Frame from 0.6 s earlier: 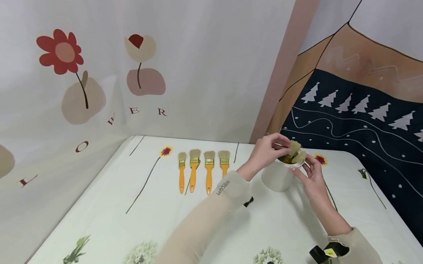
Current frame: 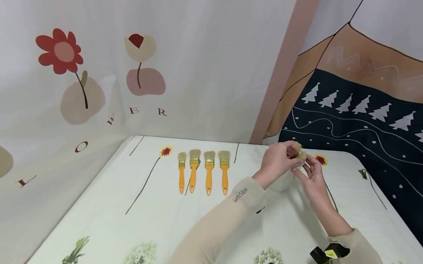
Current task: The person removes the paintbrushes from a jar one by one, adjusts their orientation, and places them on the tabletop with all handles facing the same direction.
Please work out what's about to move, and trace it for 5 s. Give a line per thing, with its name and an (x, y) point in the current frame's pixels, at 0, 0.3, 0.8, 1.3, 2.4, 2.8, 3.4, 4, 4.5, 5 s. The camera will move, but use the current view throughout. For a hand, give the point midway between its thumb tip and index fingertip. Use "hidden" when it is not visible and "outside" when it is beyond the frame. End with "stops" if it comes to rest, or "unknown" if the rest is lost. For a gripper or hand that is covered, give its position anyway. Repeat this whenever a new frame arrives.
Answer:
orange-handled paintbrush: (300, 158) (300, 158) (296, 155) (296, 146) (238, 125) (199, 129) (174, 141) (166, 155) (169, 165) (171, 170)
left hand: (295, 158) (294, 155) (292, 147) (290, 132) (225, 110) (181, 111) (157, 122) (152, 134) (157, 145) (161, 153)

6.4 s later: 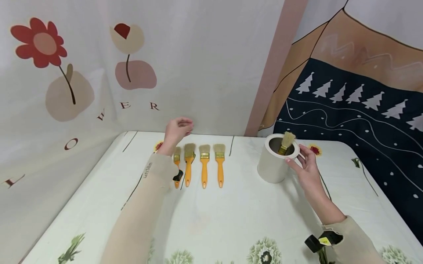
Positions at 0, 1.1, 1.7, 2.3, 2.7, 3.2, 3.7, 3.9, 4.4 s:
orange-handled paintbrush: (284, 147) (284, 147) (285, 147) (283, 147) (280, 144) (279, 137) (260, 116) (235, 111) (174, 129)
left hand: (186, 124) (267, 124) (286, 134) (282, 135) (280, 133) (277, 117) (248, 88) (220, 83) (156, 103)

